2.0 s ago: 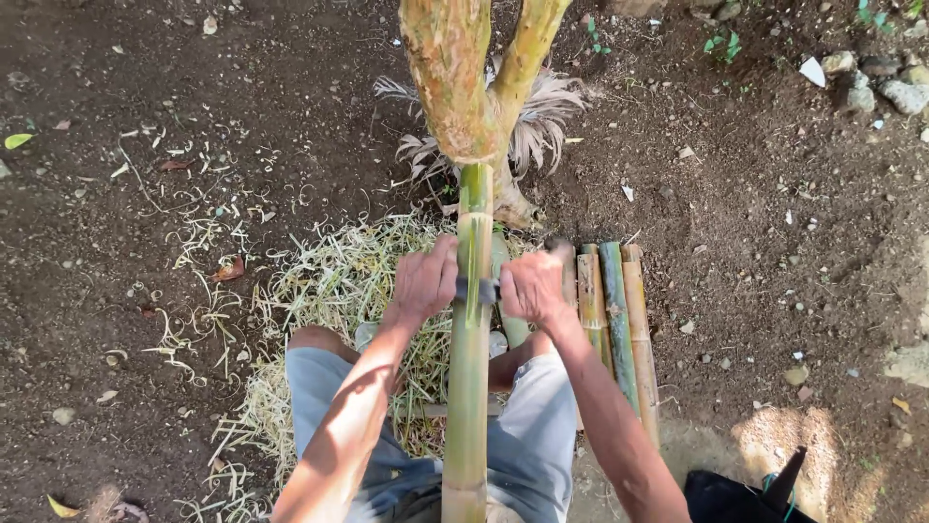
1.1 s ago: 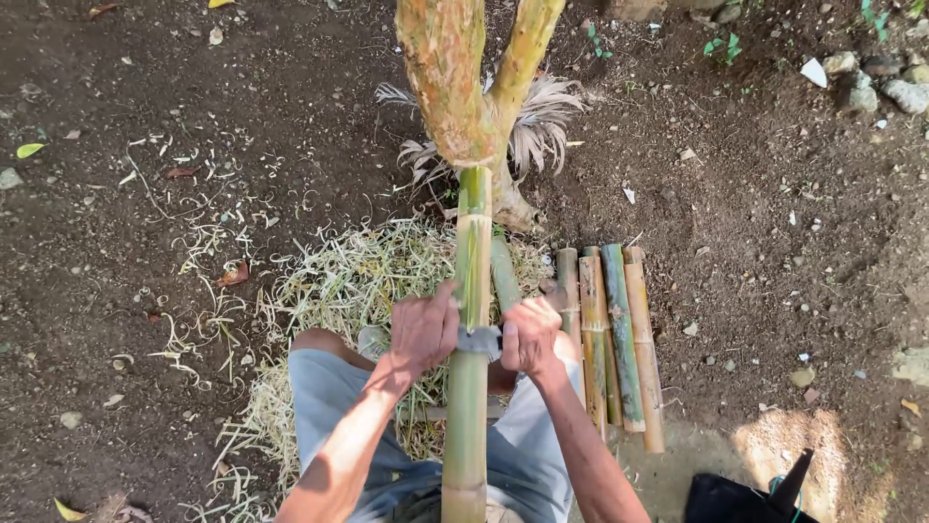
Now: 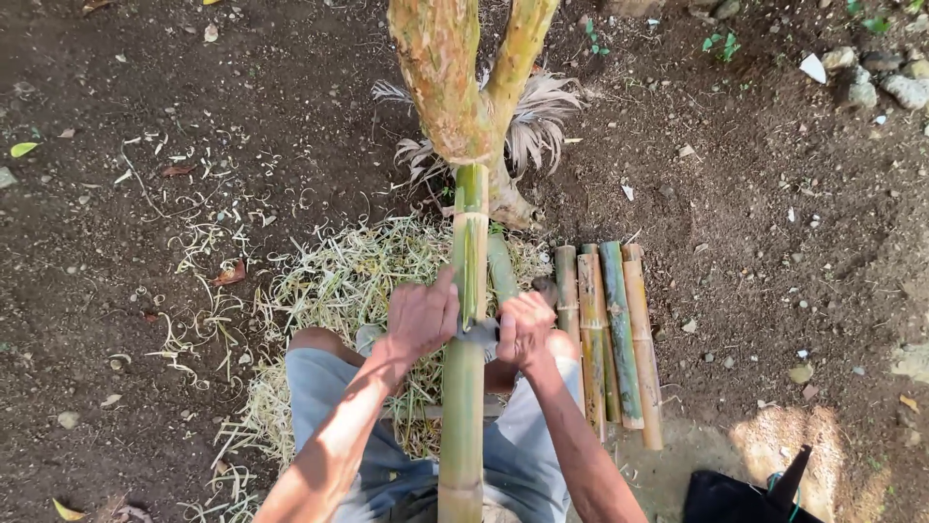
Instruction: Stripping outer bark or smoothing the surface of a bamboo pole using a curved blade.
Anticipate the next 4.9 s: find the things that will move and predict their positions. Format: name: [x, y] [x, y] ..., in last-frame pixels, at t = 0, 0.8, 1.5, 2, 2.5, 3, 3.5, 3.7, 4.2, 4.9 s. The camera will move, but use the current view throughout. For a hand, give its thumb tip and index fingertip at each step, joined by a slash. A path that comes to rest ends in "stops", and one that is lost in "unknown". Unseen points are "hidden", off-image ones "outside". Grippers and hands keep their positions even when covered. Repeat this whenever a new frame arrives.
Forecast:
curved sickle blade: [482, 333] [485, 256] [481, 319] [483, 320] [484, 247] [483, 330] [488, 235] [485, 230] [483, 236] [469, 337]
left hand: [448, 288]/[451, 268] [453, 222]/[454, 207] [455, 276]/[454, 273] [458, 272]/[455, 258] [461, 208]/[454, 207] [464, 285]/[463, 266] [467, 193]/[459, 177] [467, 225]/[460, 181] [480, 377]/[449, 331] [432, 324]/[428, 308]
right hand: [504, 312]/[504, 321] [500, 241]/[504, 246] [504, 303]/[507, 311] [503, 299]/[504, 307] [504, 236]/[505, 247] [496, 324]/[499, 324] [507, 218]/[505, 230] [502, 221]/[500, 237] [484, 249]/[497, 261] [491, 325]/[505, 329]

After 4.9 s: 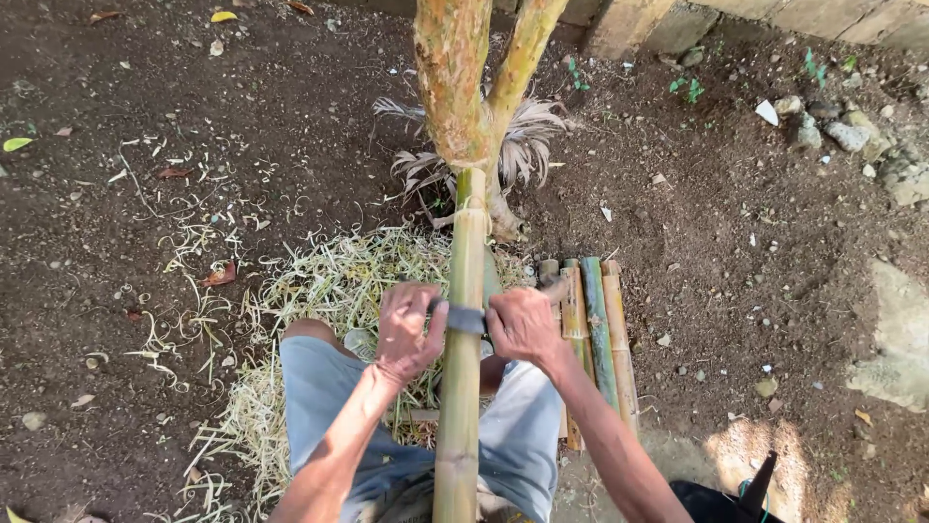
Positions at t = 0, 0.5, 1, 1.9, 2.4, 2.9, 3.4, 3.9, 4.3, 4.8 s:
curved sickle blade: [472, 321] [470, 346] [476, 230] [471, 312] [478, 226] [468, 369] [480, 253] [477, 272] [476, 347] [484, 226]
left hand: [439, 306]/[436, 291] [434, 310]/[440, 304] [445, 200]/[445, 204] [440, 274]/[439, 279] [450, 193]/[445, 198] [440, 331]/[440, 318] [455, 216]/[447, 229] [453, 235]/[444, 237] [451, 301]/[448, 295] [462, 186]/[455, 176]
right hand: [492, 312]/[504, 318] [491, 332]/[496, 330] [495, 222]/[499, 226] [494, 297]/[496, 300] [497, 215]/[498, 220] [487, 354]/[489, 356] [504, 242]/[503, 251] [497, 256]/[498, 265] [494, 332]/[496, 339] [503, 219]/[503, 226]

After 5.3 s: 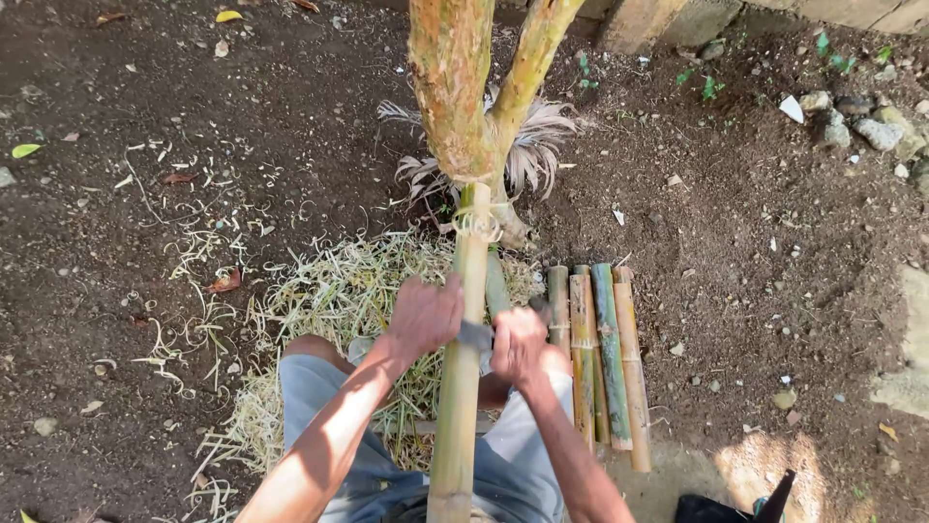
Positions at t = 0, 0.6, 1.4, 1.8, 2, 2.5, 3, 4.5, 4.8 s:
curved sickle blade: [479, 337] [481, 286] [472, 342] [476, 301] [480, 255] [505, 244] [507, 224] [502, 309] [505, 272]
left hand: [461, 290]/[456, 283] [465, 239]/[454, 246] [448, 298]/[445, 293] [456, 255]/[449, 254] [461, 212]/[453, 205] [459, 227]/[464, 218] [466, 214]/[464, 212] [446, 319]/[444, 316] [452, 278]/[451, 276]
right hand: [500, 326]/[498, 333] [498, 278]/[497, 279] [495, 330]/[495, 339] [495, 289]/[493, 296] [503, 246]/[502, 256] [531, 244]/[517, 264] [514, 236]/[527, 238] [498, 321]/[535, 321] [506, 285]/[538, 293]

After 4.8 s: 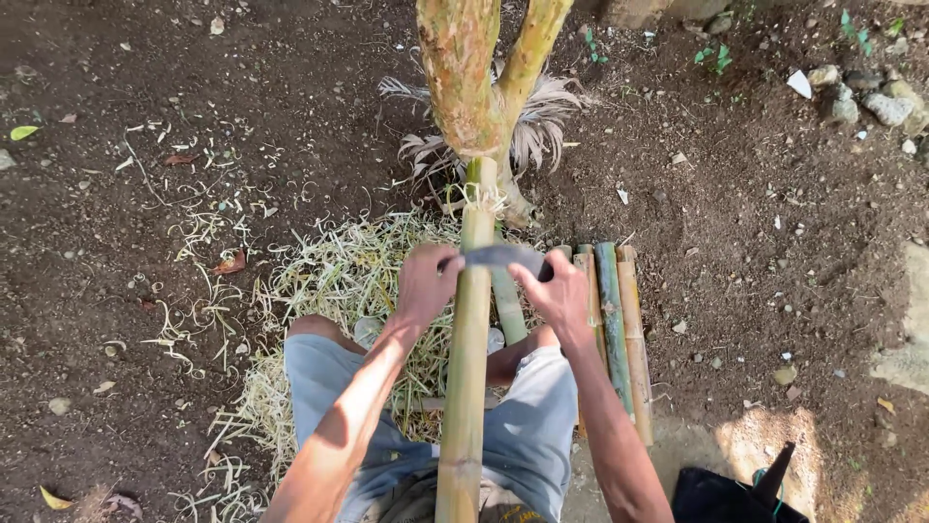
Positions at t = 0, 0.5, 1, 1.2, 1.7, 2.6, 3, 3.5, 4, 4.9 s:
curved sickle blade: [512, 256] [515, 244] [539, 286] [538, 289] [544, 294] [527, 260] [509, 193] [511, 243] [513, 213] [498, 253]
clump of curly bamboo shavings: [479, 198] [479, 198] [505, 194] [505, 187] [440, 208] hidden hidden hidden hidden hidden
left hand: [459, 262]/[457, 259] [459, 252]/[455, 260] [497, 208]/[483, 187] [479, 192]/[481, 188] [429, 236]/[431, 240] [469, 298]/[447, 273] [455, 197]/[458, 195] [458, 252]/[458, 249] [459, 221]/[456, 223] [448, 277]/[444, 275]
right hand: [513, 268]/[546, 276] [514, 255]/[548, 262] [543, 301]/[555, 318] [542, 303]/[556, 323] [546, 310]/[557, 326] [526, 272]/[554, 276] [501, 204]/[533, 198] [505, 255]/[538, 255] [506, 223]/[539, 223] [491, 267]/[528, 255]

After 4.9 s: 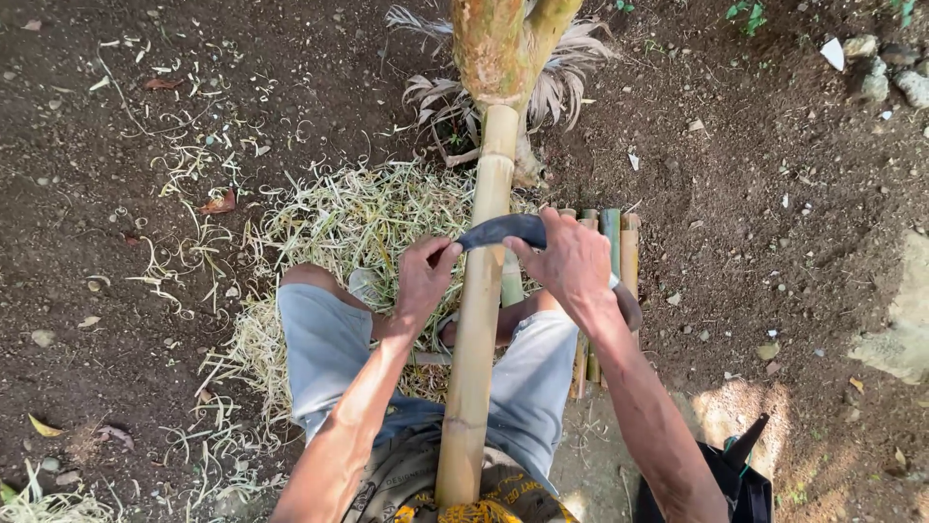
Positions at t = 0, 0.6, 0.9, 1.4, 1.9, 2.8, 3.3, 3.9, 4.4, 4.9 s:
curved sickle blade: [514, 227] [517, 234] [519, 161] [518, 179] [507, 253] [508, 224] [512, 232] [516, 199] [512, 258] [522, 162]
left hand: [458, 248]/[453, 245] [459, 251]/[453, 254] [475, 163]/[472, 154] [476, 180]/[478, 176] [467, 266]/[463, 257] [470, 232]/[466, 225] [466, 240]/[464, 245] [471, 200]/[469, 195] [477, 266]/[464, 263] [492, 163]/[471, 160]
right hand: [507, 242]/[547, 231] [511, 246]/[553, 246] [516, 173]/[553, 173] [511, 190]/[542, 191] [499, 269]/[540, 263] [510, 240]/[539, 221] [513, 249]/[541, 246] [515, 214]/[541, 220] [521, 263]/[534, 262] [524, 172]/[549, 184]

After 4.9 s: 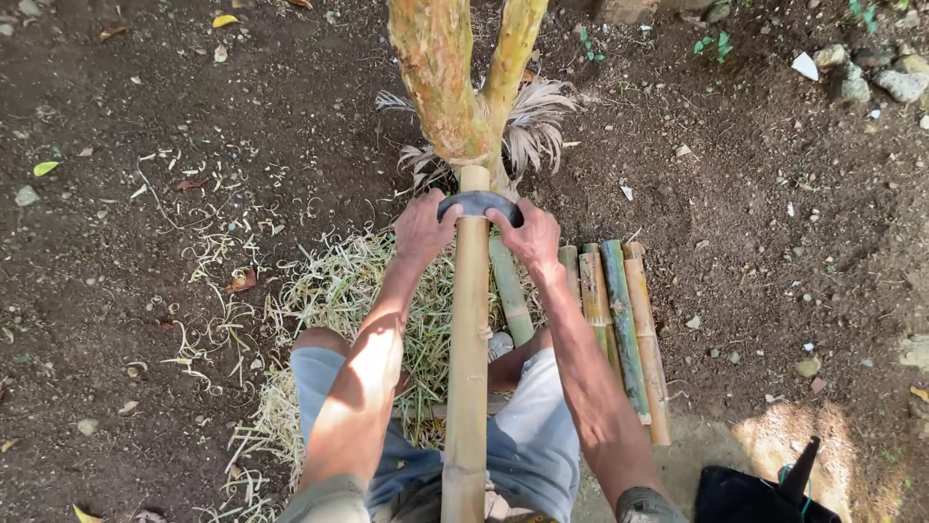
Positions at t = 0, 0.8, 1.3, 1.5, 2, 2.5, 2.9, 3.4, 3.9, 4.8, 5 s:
curved sickle blade: [486, 203] [489, 301] [484, 201] [484, 218] [481, 311] [481, 213] [480, 218] [475, 334] [481, 202] [478, 327] [479, 310]
left hand: [459, 209]/[440, 209] [455, 311]/[441, 311] [457, 207]/[436, 207] [456, 224]/[434, 222] [451, 319]/[429, 319] [455, 211]/[438, 221] [457, 222]/[435, 220] [452, 336]/[431, 336] [461, 196]/[443, 195] [460, 333]/[437, 330] [463, 310]/[443, 305]
right hand: [488, 213]/[516, 220] [501, 310]/[513, 303] [493, 212]/[507, 197] [491, 228]/[506, 213] [493, 322]/[504, 303] [489, 223]/[503, 221] [489, 230]/[505, 220] [488, 344]/[499, 326] [491, 216]/[499, 215] [490, 341]/[499, 325] [491, 325]/[495, 316]

